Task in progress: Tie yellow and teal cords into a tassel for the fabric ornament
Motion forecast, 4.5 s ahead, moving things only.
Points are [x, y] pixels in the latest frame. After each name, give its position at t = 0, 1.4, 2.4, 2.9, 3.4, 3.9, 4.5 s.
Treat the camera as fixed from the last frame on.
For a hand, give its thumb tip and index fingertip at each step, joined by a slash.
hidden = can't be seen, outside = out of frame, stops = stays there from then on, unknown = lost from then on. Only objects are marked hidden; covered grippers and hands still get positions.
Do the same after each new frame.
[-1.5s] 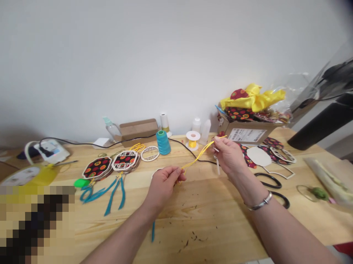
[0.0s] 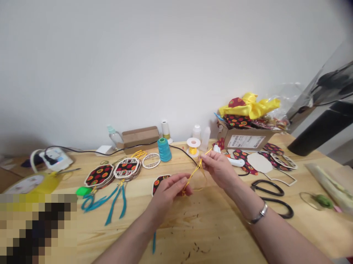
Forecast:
yellow cord bundle: [193, 173] [184, 177] [185, 182] [169, 173] [165, 172] [172, 173] [182, 187]
left hand: [186, 178]/[192, 176] [184, 176]/[189, 181] [186, 178]/[191, 182] [168, 166]/[169, 165] [160, 162]/[161, 160] [172, 168]/[175, 167] [186, 178]/[190, 180]
right hand: [201, 154]/[205, 161] [188, 167]/[186, 174] [190, 169]/[186, 173] [180, 183]/[178, 184] [184, 175]/[186, 179] [189, 167]/[187, 166] [191, 171]/[184, 170]

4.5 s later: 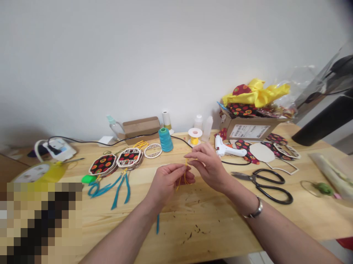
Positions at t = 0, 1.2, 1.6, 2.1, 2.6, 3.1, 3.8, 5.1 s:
yellow cord bundle: [184, 175] [179, 165] [169, 152] [160, 149] [161, 151] [165, 151] [169, 154] [189, 167]
left hand: [187, 167]/[192, 169] [179, 160]/[181, 161] [167, 145]/[171, 142] [156, 143]/[158, 140] [158, 144]/[160, 143] [163, 145]/[165, 143] [168, 146]/[169, 145] [193, 160]/[195, 163]
right hand: [192, 159]/[185, 158] [199, 149]/[196, 152] [193, 156]/[189, 148] [188, 162]/[185, 160] [200, 150]/[203, 158] [198, 179]/[204, 184] [198, 191]/[203, 195] [194, 152]/[195, 159]

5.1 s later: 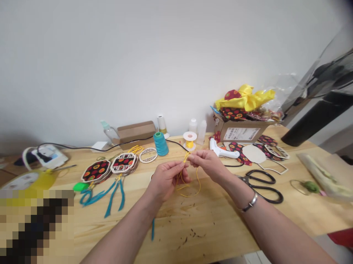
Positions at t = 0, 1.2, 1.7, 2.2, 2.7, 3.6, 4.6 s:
yellow cord bundle: [183, 170] [188, 174] [193, 159] [203, 153] [187, 181] [182, 194] [181, 192]
left hand: [187, 163]/[189, 167] [189, 168]/[191, 174] [190, 168]/[190, 175] [191, 170]/[191, 177] [183, 158]/[191, 159] [184, 169]/[186, 173] [182, 168]/[186, 172]
right hand: [188, 155]/[189, 163] [190, 165]/[187, 166] [199, 144]/[203, 152] [218, 131]/[218, 139] [182, 168]/[184, 170] [181, 165]/[183, 171] [184, 161]/[187, 166]

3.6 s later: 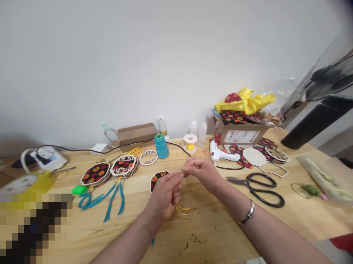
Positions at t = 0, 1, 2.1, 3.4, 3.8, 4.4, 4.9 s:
right hand: [182, 169]/[184, 175] [185, 164]/[188, 169] [187, 161]/[184, 166] [183, 173]/[183, 174] [182, 170]/[185, 173] [186, 165]/[187, 167] [184, 173]/[183, 177]

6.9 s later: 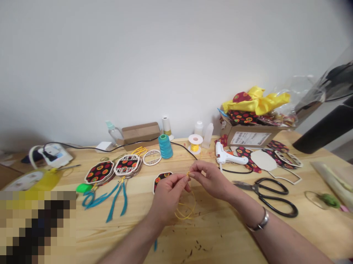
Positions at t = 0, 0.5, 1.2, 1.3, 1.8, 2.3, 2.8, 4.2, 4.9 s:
left hand: [189, 176]/[191, 184] [188, 177]/[190, 175] [184, 174]/[186, 177] [183, 173]/[185, 175] [184, 173]/[185, 176] [184, 173]/[185, 176] [187, 174]/[189, 177] [189, 178]/[191, 181] [185, 173]/[184, 177]

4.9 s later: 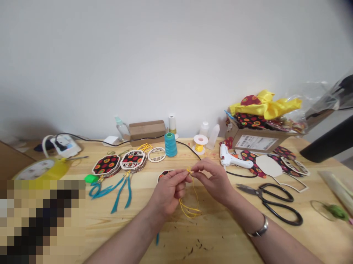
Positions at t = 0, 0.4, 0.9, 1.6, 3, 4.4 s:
left hand: [190, 172]/[189, 176] [191, 173]/[190, 176] [191, 173]/[193, 173] [194, 174]/[194, 177] [195, 179]/[198, 179] [192, 175]/[193, 178]
right hand: [194, 172]/[193, 174] [196, 171]/[192, 174] [195, 172]/[192, 176] [193, 175]/[197, 177] [195, 180]/[195, 173] [193, 174]/[194, 175]

